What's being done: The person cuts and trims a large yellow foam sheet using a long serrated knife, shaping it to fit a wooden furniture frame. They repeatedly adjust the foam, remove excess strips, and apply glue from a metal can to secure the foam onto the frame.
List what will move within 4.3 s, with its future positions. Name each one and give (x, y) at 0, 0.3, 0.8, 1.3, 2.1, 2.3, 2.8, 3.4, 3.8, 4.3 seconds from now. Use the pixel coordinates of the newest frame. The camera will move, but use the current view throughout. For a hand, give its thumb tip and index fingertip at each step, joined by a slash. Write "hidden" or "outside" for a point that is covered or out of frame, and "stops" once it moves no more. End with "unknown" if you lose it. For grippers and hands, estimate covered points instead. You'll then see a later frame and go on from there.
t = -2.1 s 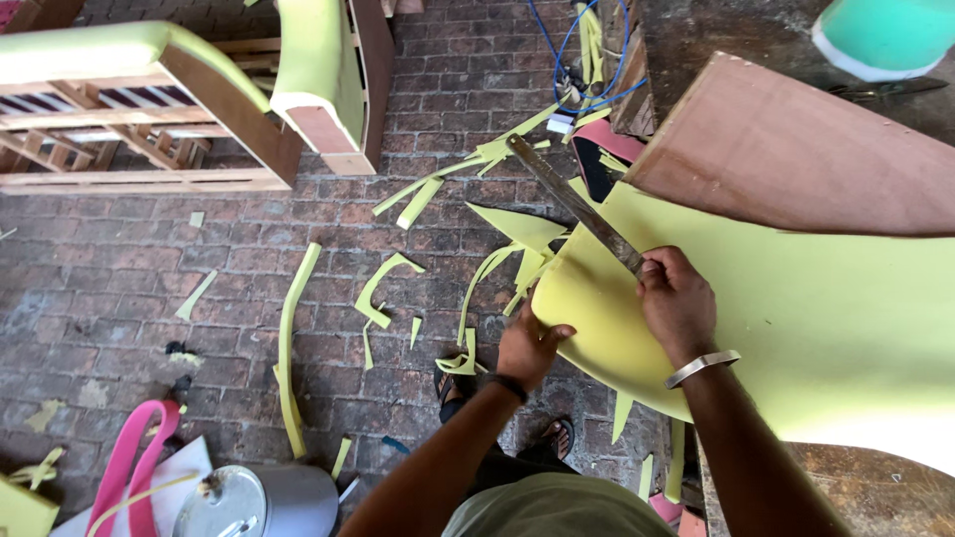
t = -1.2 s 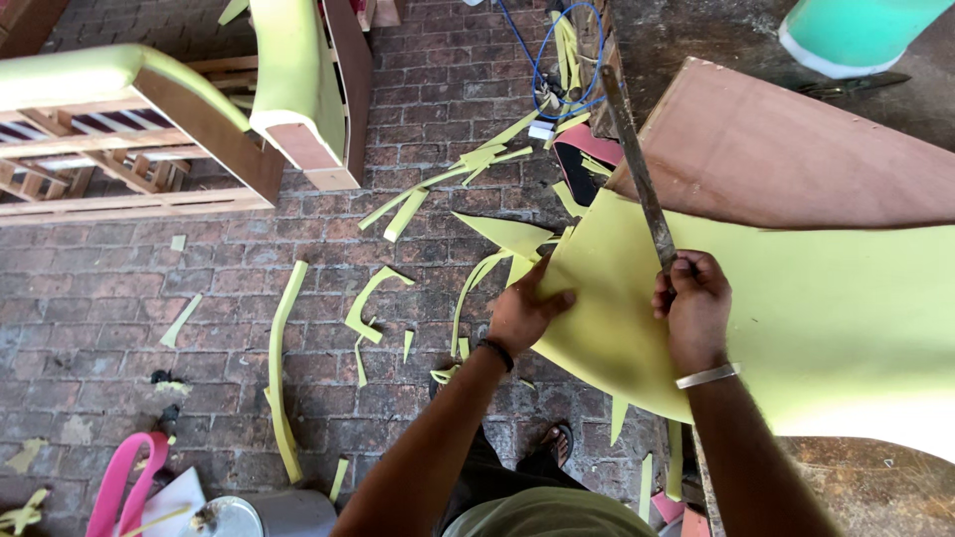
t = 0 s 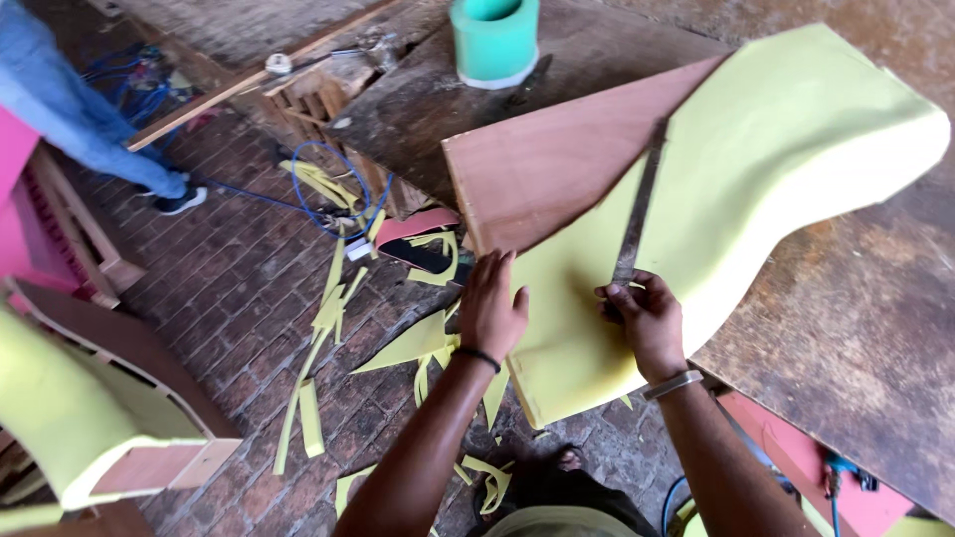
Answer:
long metal knife blade: (640, 212) (660, 211) (727, 241) (849, 522) outside outside (698, 218) (724, 263) (723, 265) (708, 263)
wooden furniture frame covered with yellow foam: (686, 201) (675, 192) (670, 211) (655, 217) (763, 194) (740, 171) (642, 238) (656, 220) (658, 227) (661, 218)
left hand: (525, 288)/(509, 253) (549, 275)/(542, 250) (548, 288)/(553, 266) (559, 417)/(604, 373) (647, 147)/(701, 139) (565, 159)/(633, 182) (487, 274)/(512, 281) (603, 304)/(584, 295) (567, 287)/(546, 292) (586, 268)/(587, 225)
right hand: (615, 289)/(621, 280) (622, 298)/(630, 289) (652, 332)/(667, 322) (691, 495)/(696, 492) outside outside (627, 308)/(628, 299) (640, 322)/(648, 316) (634, 319)/(642, 312) (624, 317)/(632, 311)

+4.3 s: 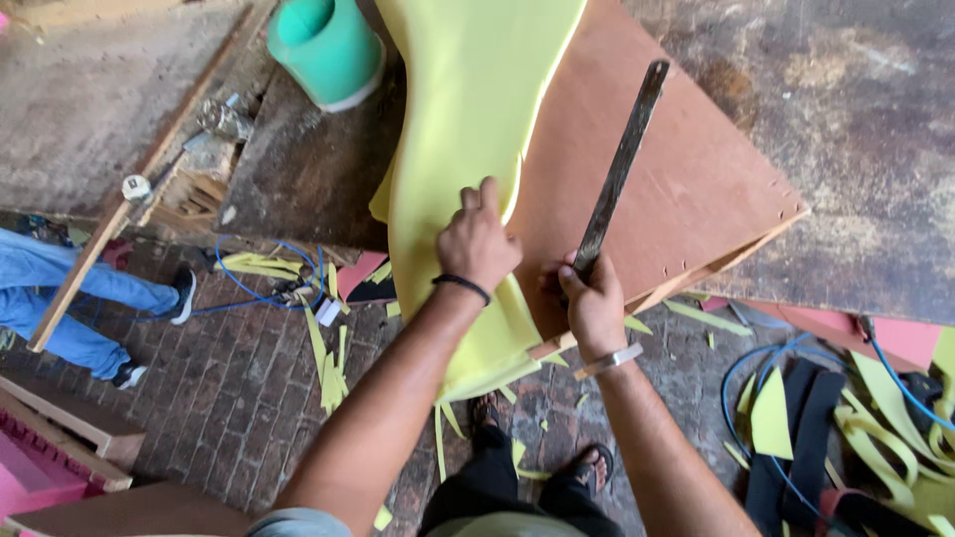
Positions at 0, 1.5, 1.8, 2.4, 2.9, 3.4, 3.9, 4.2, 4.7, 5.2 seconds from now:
long metal knife blade: (619, 172) (538, 127) (556, 105) (538, 292) (691, 397) (560, 146) (664, 78) outside outside (664, 123)
wooden furniture frame covered with yellow foam: (552, 149) (537, 154) (537, 154) (537, 154) (537, 154) (537, 154) (532, 134) (518, 132) (501, 137) (544, 183)
long yellow foam strip: hidden hidden hidden (586, 229) (586, 229) (586, 229) (586, 229) (586, 229) (535, 209) (471, 298)
left hand: (505, 236)/(484, 193) (507, 181)/(502, 136) (508, 186)/(510, 140) (510, 185)/(513, 145) (502, 207)/(488, 168) (504, 181)/(485, 143) (548, 107)/(501, 78) (530, 98)/(484, 72) (560, 180)/(514, 145) (530, 246)/(499, 213)
right hand: (566, 268)/(570, 258) (518, 203)/(542, 162) (542, 174)/(561, 147) (548, 382)/(557, 337) (708, 521)/(712, 471) (564, 211)/(596, 186) (702, 140)/(706, 130) (658, 73)/(661, 67) (618, 75)/(621, 69) (746, 161)/(728, 166)

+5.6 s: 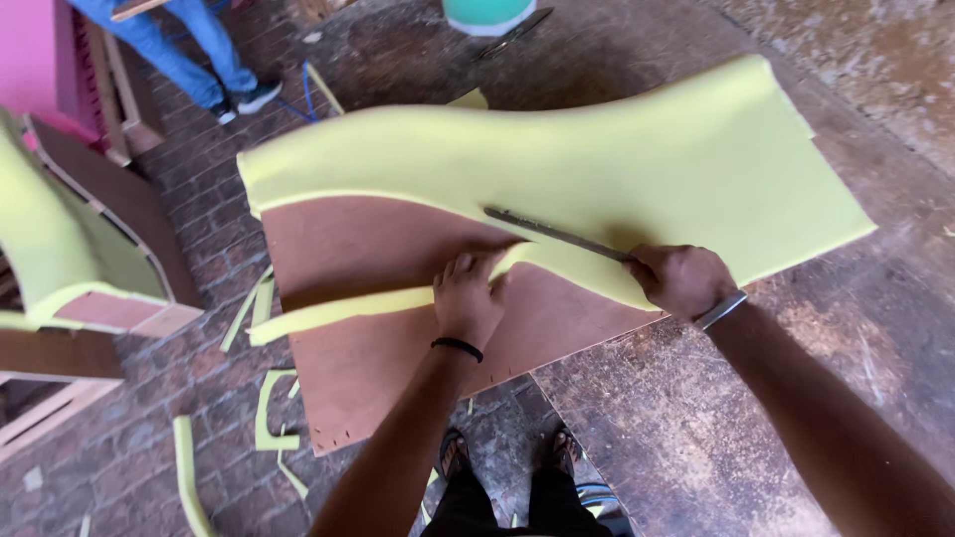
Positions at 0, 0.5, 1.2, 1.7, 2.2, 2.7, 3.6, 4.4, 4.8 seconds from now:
long metal knife blade: (560, 236) (561, 244) (662, 272) (789, 281) (704, 218) (575, 186) (516, 157) (535, 129) (381, 192)
wooden furniture frame covered with yellow foam: (522, 231) (522, 231) (522, 231) (522, 231) (522, 231) (526, 236) (551, 230) (532, 208) (513, 230)
long yellow foam strip: (433, 295) (451, 298) (482, 292) (502, 317) (334, 261) (196, 290) (329, 386) stops
left hand: (505, 278)/(498, 250) (504, 281)/(493, 268) (505, 310)/(493, 281) (529, 316)/(536, 305) (296, 274)/(294, 265) (225, 320)/(122, 318) (401, 314)/(381, 279) (383, 324)/(374, 293) (292, 313)/(302, 304)
right hand: (628, 265)/(634, 265) (643, 268)/(643, 262) (763, 277)/(745, 270) (868, 284)/(842, 279) (761, 290)/(757, 275) (620, 257)/(624, 243) (536, 222)/(565, 206) (549, 193)/(569, 196) (407, 265)/(416, 267)

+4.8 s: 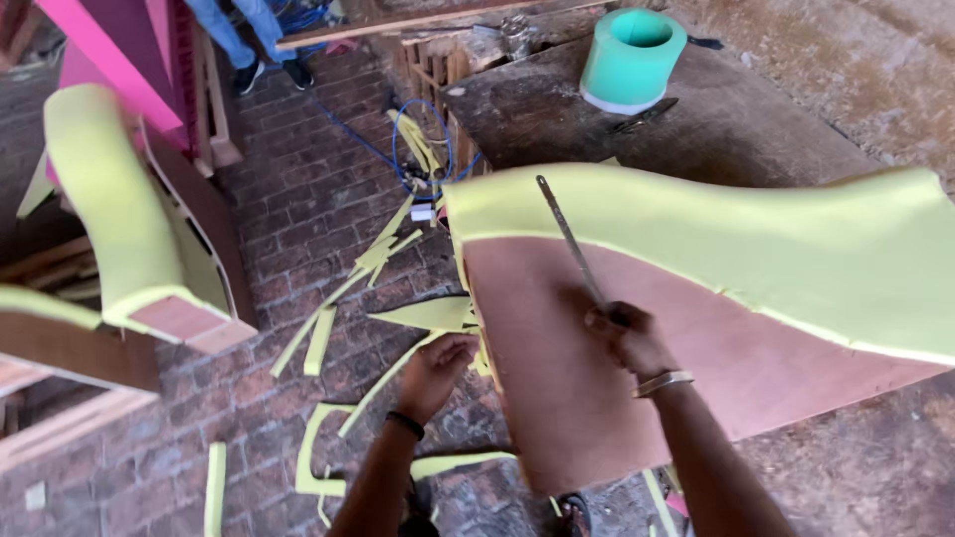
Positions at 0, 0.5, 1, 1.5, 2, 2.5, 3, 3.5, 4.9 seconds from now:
long metal knife blade: (575, 246) (570, 272) (618, 276) (649, 289) (659, 303) (686, 339) (680, 335) (688, 344) (664, 314)
wooden furniture frame covered with yellow foam: (701, 298) (673, 308) (696, 311) (718, 311) (704, 313) (681, 313) (681, 309) (673, 311) (671, 301)
left hand: (472, 351)/(477, 342) (470, 346)/(481, 343) (544, 302)/(537, 274) (583, 249)/(580, 240) (576, 270)/(586, 251) (564, 316)/(602, 278) (569, 317)/(604, 282) (487, 207)/(495, 218) (457, 210)/(459, 198)
right hand: (595, 317)/(597, 321) (558, 341)/(565, 345) (585, 344)/(583, 345) (591, 352)/(585, 349) (598, 360)/(591, 356) (610, 375)/(608, 377) (615, 378)/(614, 384) (606, 374)/(613, 381) (605, 360)/(609, 368)

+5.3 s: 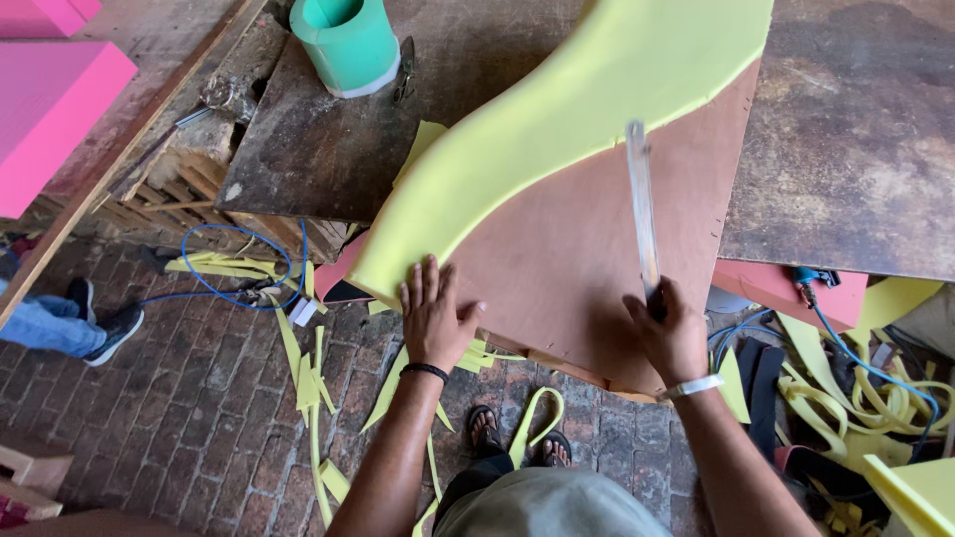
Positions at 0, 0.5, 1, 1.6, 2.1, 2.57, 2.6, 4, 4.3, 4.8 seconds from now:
long metal knife blade: (643, 216) (553, 293) (523, 284) (577, 218) (646, 211) (431, 155) (423, 159) (358, 145) stops
wooden furniture frame covered with yellow foam: (597, 164) (596, 169) (587, 163) (583, 161) (575, 166) (507, 158) (507, 158) (618, 185) (624, 182) (641, 134)
left hand: (471, 292)/(442, 258) (451, 301)/(418, 266) (440, 305)/(406, 271) (430, 297)/(398, 264) (355, 297)/(319, 274) (363, 262)/(374, 245) (359, 257)/(369, 241) (383, 256)/(405, 263) (388, 272)/(420, 273) (436, 115)/(441, 89)
right hand: (624, 300)/(638, 286) (611, 337)/(602, 309) (578, 306)/(571, 285) (604, 274)/(612, 250) (626, 280)/(642, 271) (360, 219)/(378, 206) (350, 220)/(369, 205) (529, 342)/(548, 323) (595, 338)/(653, 327) (702, 300)/(690, 278)

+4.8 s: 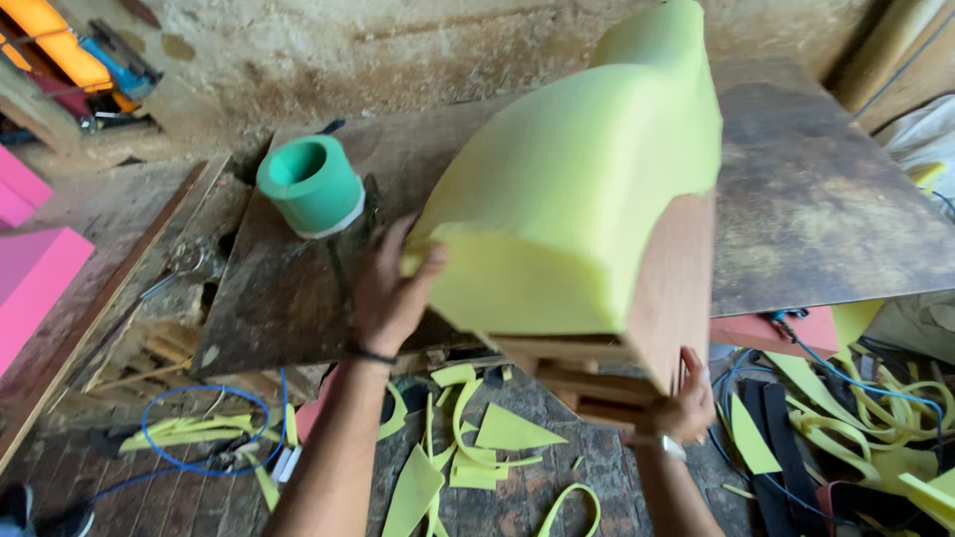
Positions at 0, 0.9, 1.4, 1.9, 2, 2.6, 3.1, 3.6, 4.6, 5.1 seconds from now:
wooden furniture frame covered with yellow foam: (597, 224) (716, 217) (714, 209) (653, 230) (653, 230) (653, 230) (653, 230) (653, 230) (653, 230) (633, 199)
left hand: (433, 258)/(426, 230) (732, 265)/(660, 211) (709, 313)/(659, 230) outside outside outside outside outside (774, 438)/(757, 418) (869, 347)/(821, 304)
right hand: (707, 366)/(687, 346) outside outside outside outside unknown

